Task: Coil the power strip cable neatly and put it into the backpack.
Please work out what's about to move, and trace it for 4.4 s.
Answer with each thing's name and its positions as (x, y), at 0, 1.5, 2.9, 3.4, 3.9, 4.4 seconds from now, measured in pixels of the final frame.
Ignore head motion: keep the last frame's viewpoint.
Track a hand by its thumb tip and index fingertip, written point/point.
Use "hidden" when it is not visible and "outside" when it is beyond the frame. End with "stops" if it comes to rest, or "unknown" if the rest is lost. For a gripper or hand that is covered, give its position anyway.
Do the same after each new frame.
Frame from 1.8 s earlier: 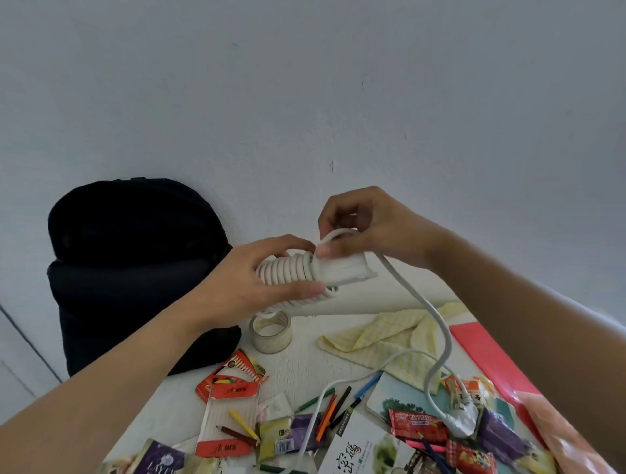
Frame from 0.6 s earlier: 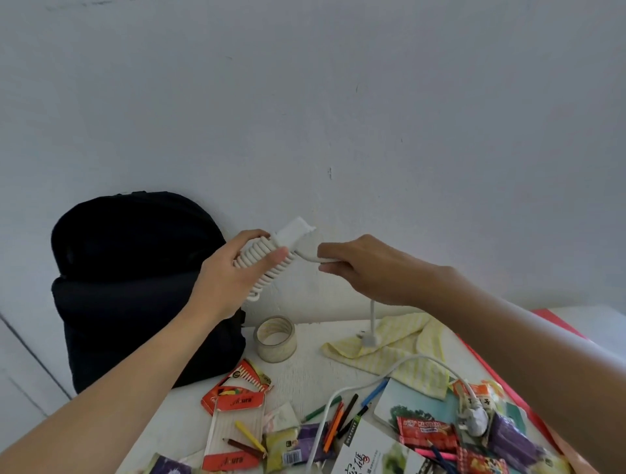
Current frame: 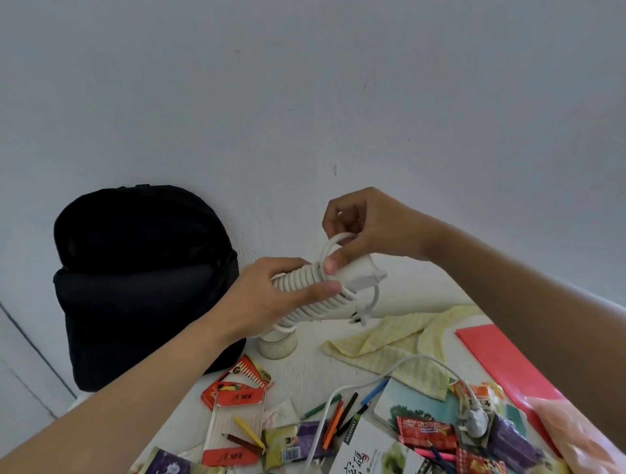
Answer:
white power strip with cable: (318, 288) (293, 280) (259, 264) (179, 269) (132, 227) (154, 270)
black backpack: (147, 283) (147, 283) (147, 283) (147, 283) (139, 282) (124, 283)
left hand: (335, 283)/(327, 288) (299, 268)/(292, 278) (247, 224)/(286, 263) (149, 239)/(186, 262) (109, 316)/(117, 296) (103, 305)/(94, 313)
right hand: (324, 269)/(337, 245) (312, 292)/(322, 272) (274, 215)/(257, 227) (162, 252)/(194, 238) (113, 232)/(144, 208) (144, 292)/(162, 261)

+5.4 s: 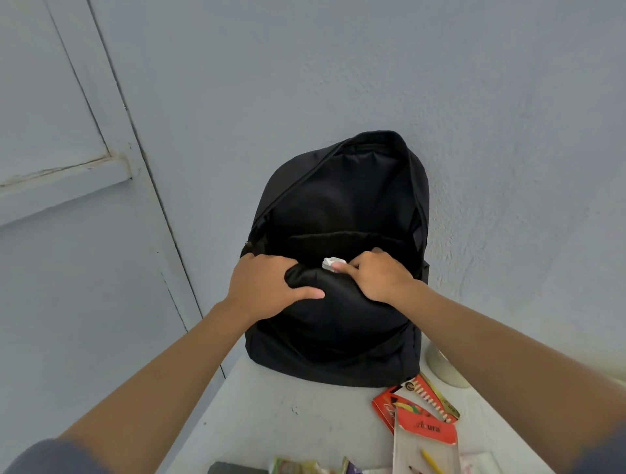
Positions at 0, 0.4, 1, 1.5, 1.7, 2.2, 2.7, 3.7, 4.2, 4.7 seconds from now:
white power strip with cable: (334, 264) (338, 264) (339, 268) (347, 265) (349, 255) (353, 250) hidden hidden hidden hidden
white power strip with blue sockets: hidden hidden hidden hidden hidden outside outside (423, 382) (525, 334) (486, 321)
black backpack: (337, 266) (340, 262) (342, 262) (345, 264) (345, 260) (347, 259) (351, 268) stops
left hand: (325, 287)/(287, 285) (335, 281)/(300, 278) (330, 299)/(311, 283) (336, 293)/(309, 289) (336, 278)/(302, 284) (324, 282)/(326, 249) outside (486, 448)/(428, 409) (611, 335)/(587, 365) (516, 306)/(509, 335)
right hand: (333, 261)/(346, 276) (347, 263)/(335, 240) (345, 278)/(333, 264) (336, 271)/(348, 258) (333, 260)/(353, 253) (362, 270)/(364, 250) outside (512, 441)/(442, 401) (604, 435)/(599, 440) outside

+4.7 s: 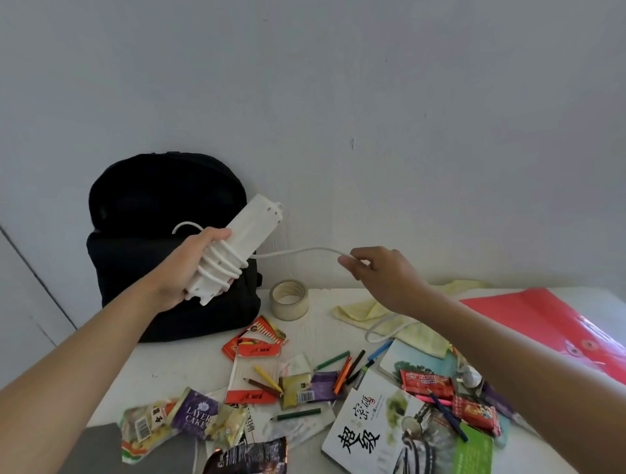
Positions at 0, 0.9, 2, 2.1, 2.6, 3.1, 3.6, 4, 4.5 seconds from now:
white power strip with blue sockets: (235, 249) (320, 270) (298, 229) (306, 238) (339, 251) (287, 196) (319, 234) (333, 259) (292, 203)
left hand: (229, 231)/(239, 251) (300, 229)/(317, 270) (323, 249)/(277, 227) (331, 262)/(286, 234) (339, 238)/(349, 239) (294, 170)/(270, 188) (342, 254)/(313, 238) (346, 273)/(333, 250) (295, 181)/(294, 162)
right hand: (341, 254)/(361, 280) (315, 204)/(362, 220) (332, 237)/(330, 243) (328, 240)/(326, 242) (360, 208)/(359, 201) (356, 228)/(376, 244) (325, 228)/(342, 213) (343, 223)/(354, 234) (354, 224)/(375, 254)

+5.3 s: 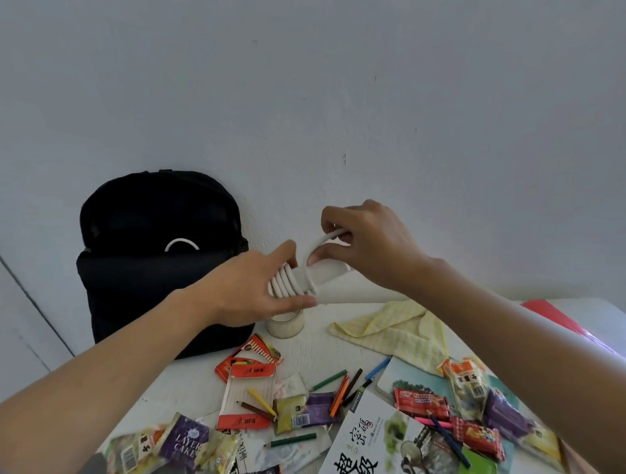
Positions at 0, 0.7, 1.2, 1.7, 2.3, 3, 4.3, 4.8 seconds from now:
white power strip with blue sockets: (304, 276) (294, 243) (252, 266) (192, 268) (182, 198) (201, 233) hidden (209, 262)
black backpack: (163, 262) (163, 262) (163, 262) (163, 262) (164, 266) (166, 266) (168, 266) (173, 270)
left hand: (315, 305)/(290, 273) (298, 231)/(293, 205) (253, 238)/(266, 247) (180, 234)/(213, 270) (175, 246)/(180, 233) (179, 261)/(191, 255) (169, 291)/(177, 259) (185, 290)/(187, 263)
right hand: (307, 253)/(339, 237) (327, 221)/(313, 235) (273, 259)/(283, 219) (185, 250)/(200, 215) (176, 197)/(193, 164) (190, 237)/(196, 211) (196, 256)/(215, 266) (189, 290)/(211, 257)

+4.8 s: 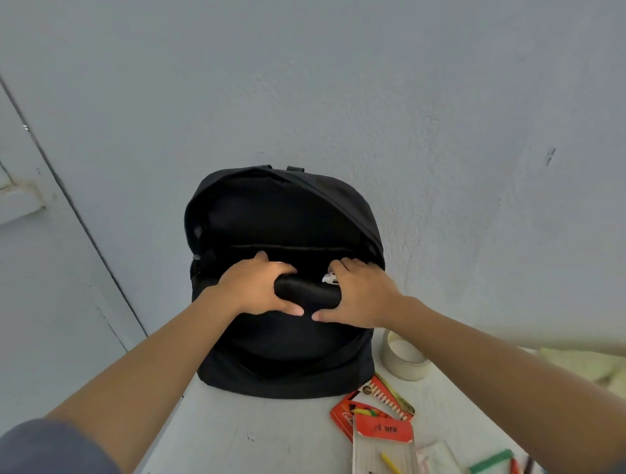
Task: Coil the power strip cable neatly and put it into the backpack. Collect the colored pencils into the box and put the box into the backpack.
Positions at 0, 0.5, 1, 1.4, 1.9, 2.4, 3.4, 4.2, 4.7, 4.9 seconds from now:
black backpack: (286, 282) (291, 270) (289, 267) stops
red colored pencil box sleeve: (373, 405) (373, 405) (373, 405) (373, 405) (373, 405) (367, 398) (388, 353) (464, 451) (485, 442) (484, 443)
pencil box inner tray with red flaps: (383, 447) (383, 447) (383, 447) (383, 447) (383, 447) (366, 456) (451, 368) (504, 329) (524, 323) (513, 331)
yellow colored pencil: (390, 463) (390, 463) (390, 463) (390, 463) (390, 463) (419, 439) (460, 448) stops
left hand: (304, 312)/(297, 273) (307, 289)/(308, 258) (307, 296)/(314, 272) (353, 410)/(350, 398) (375, 439)/(359, 406) (349, 440)/(334, 391) (405, 367)/(387, 355) (475, 459)/(454, 422) (496, 443)/(487, 421) (489, 437)/(481, 419)
right hand: (311, 314)/(329, 270) (314, 289)/(323, 264) (330, 296)/(326, 259) (393, 398)/(401, 404) outside/(392, 464) (435, 458)/(418, 428) (473, 360)/(485, 331) (545, 347)/(560, 330) (565, 342)/(585, 324) (554, 338)/(573, 317)

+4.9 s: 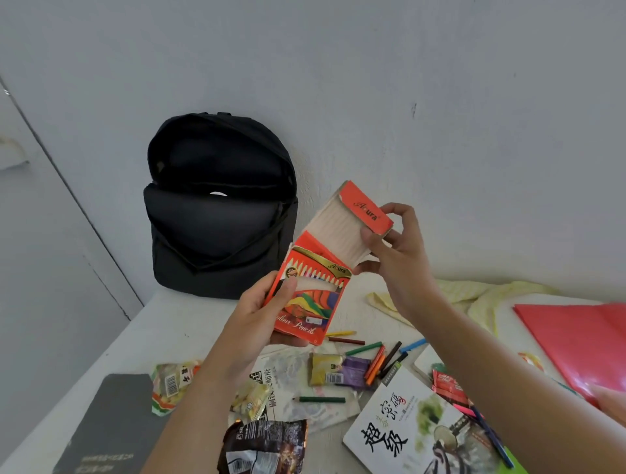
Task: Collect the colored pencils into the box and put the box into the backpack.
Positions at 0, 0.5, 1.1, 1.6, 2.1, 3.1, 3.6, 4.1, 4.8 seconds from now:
red colored pencil box sleeve: (308, 296) (311, 290) (311, 298) (256, 352) (270, 363) (278, 356) stops
pencil box inner tray with red flaps: (343, 229) (332, 229) (329, 235) (262, 289) (276, 307) (280, 304) (280, 309) (277, 313) (279, 307)
brown colored pencil: (346, 340) (346, 340) (346, 340) (346, 340) (335, 326) (311, 295) (300, 317) stops
yellow colored pencil: (341, 333) (341, 333) (341, 333) (341, 333) (341, 333) (341, 333) (335, 334) (328, 334) (310, 301)
left hand: (296, 281)/(306, 279) (292, 268)/(309, 269) (300, 270)/(311, 262) (263, 302)/(258, 279) (277, 323)/(269, 297) (278, 322)/(265, 296) (273, 326)/(272, 313) (272, 322)/(272, 307) (272, 323)/(265, 297)
right hand: (365, 230)/(378, 215) (354, 227)/(353, 208) (348, 229)/(339, 245) (324, 276)/(321, 284) (333, 328)/(329, 327) (320, 277)/(320, 281) (298, 316)/(295, 308) (328, 339)/(327, 333) (320, 300)/(311, 301)

